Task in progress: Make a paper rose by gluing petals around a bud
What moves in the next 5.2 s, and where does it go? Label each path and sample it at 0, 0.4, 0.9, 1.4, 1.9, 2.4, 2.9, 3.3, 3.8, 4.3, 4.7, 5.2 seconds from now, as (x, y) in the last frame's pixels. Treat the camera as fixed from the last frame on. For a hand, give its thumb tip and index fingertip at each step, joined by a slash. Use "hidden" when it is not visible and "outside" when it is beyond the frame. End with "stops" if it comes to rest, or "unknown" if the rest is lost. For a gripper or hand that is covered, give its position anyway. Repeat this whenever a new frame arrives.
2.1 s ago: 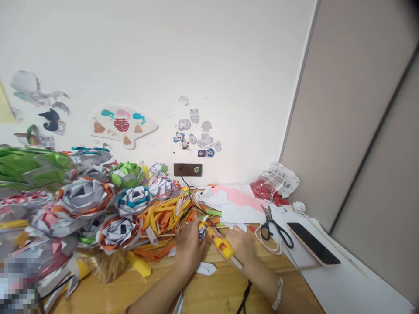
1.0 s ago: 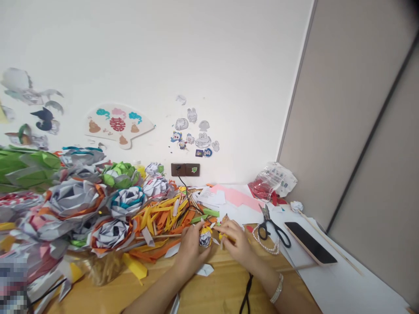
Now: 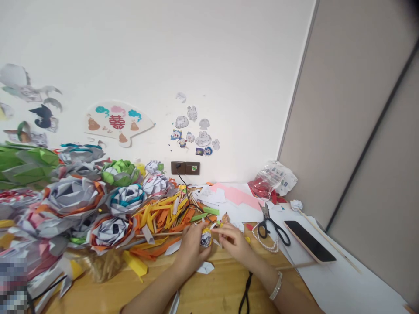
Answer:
yellow and white paper rose on a stick: (206, 237) (207, 239) (205, 238) (203, 239) (203, 241) (204, 241) (202, 239) (202, 240) (205, 236) (208, 237) (203, 228) (197, 224)
left hand: (207, 243)/(208, 225) (207, 244)/(211, 232) (210, 242)/(208, 228) (210, 240)/(209, 231) (207, 240)/(208, 235) (208, 242)/(209, 234) (205, 239)/(207, 233) (205, 241)/(207, 235) (211, 243)/(208, 226) (213, 247)/(214, 226) (205, 234)/(204, 221) (202, 228)/(197, 219)
right hand: (219, 235)/(210, 231) (218, 239)/(210, 234) (217, 244)/(206, 231) (217, 250)/(205, 232) (217, 252)/(204, 233) (217, 247)/(205, 235) (216, 252)/(205, 231) (215, 255)/(205, 242) (220, 238)/(210, 232) (227, 229)/(221, 225) (234, 227)/(229, 225) (239, 221)/(234, 218)

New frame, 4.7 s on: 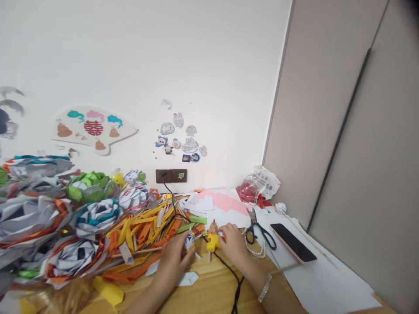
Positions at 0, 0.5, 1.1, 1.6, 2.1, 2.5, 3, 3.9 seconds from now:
yellow and white paper rose on a stick: (190, 241) (183, 237) (182, 236) (183, 239) (194, 247) (194, 248) (194, 246) (196, 249)
white paper bud on a wooden stick: (281, 208) (281, 208) (281, 207) (276, 190) (226, 187) (240, 213) (255, 235) (268, 257)
left hand: (192, 248)/(191, 233) (188, 241)/(183, 231) (187, 240)/(181, 231) (188, 242)/(183, 232) (196, 256)/(195, 239) (196, 255)/(196, 238) (194, 255)/(195, 238) (193, 260)/(198, 242)
right hand: (222, 237)/(218, 234) (227, 230)/(222, 227) (282, 219)/(280, 215) (290, 218)/(282, 210) (225, 227)/(217, 214) (216, 239)/(211, 238) (209, 252)/(203, 249) (207, 257)/(199, 254)

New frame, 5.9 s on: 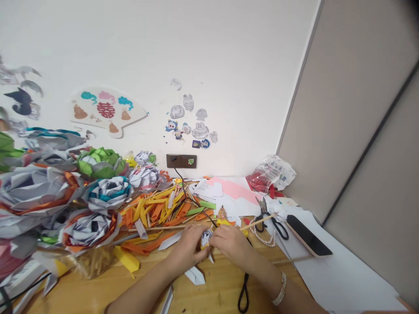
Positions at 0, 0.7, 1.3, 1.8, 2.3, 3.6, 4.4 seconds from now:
white paper bud on a wooden stick: (281, 213) (279, 211) (276, 226) (277, 227) (280, 210) (268, 215) (270, 217)
right hand: (211, 243)/(211, 246) (211, 242)/(210, 242) (214, 241)/(210, 242) (215, 240)/(208, 242) (212, 243)/(210, 237) (210, 246)/(212, 246) (212, 243)/(212, 246)

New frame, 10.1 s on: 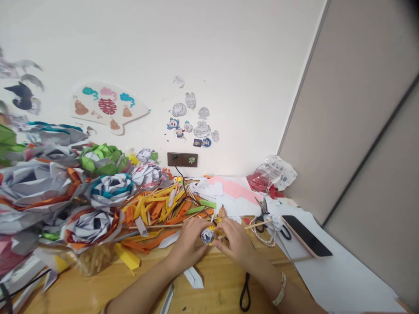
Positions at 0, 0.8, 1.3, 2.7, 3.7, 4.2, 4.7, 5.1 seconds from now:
white paper bud on a wooden stick: (276, 222) (276, 223) (294, 252) (296, 256) (296, 257) (296, 256) (298, 253) (288, 240)
right hand: (212, 240)/(216, 233) (219, 232)/(220, 226) (219, 228)/(216, 230) (219, 234)/(213, 230) (219, 233)/(212, 228) (217, 230)/(219, 234) stops

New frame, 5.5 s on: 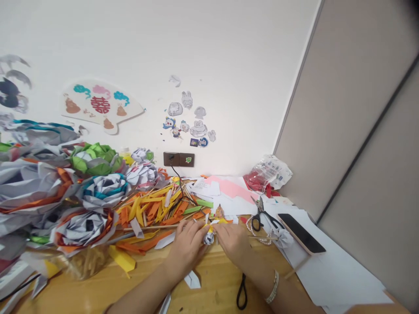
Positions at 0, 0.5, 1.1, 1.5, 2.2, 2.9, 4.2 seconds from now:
white paper bud on a wooden stick: (283, 237) (283, 242) (291, 241) (291, 237) (288, 234) (281, 235) (285, 228)
right hand: (218, 230)/(212, 229) (220, 229)/(213, 228) (214, 233)/(213, 237) (215, 235)/(211, 235) (213, 234)/(213, 235) (214, 234)/(215, 238) (216, 235)/(212, 233)

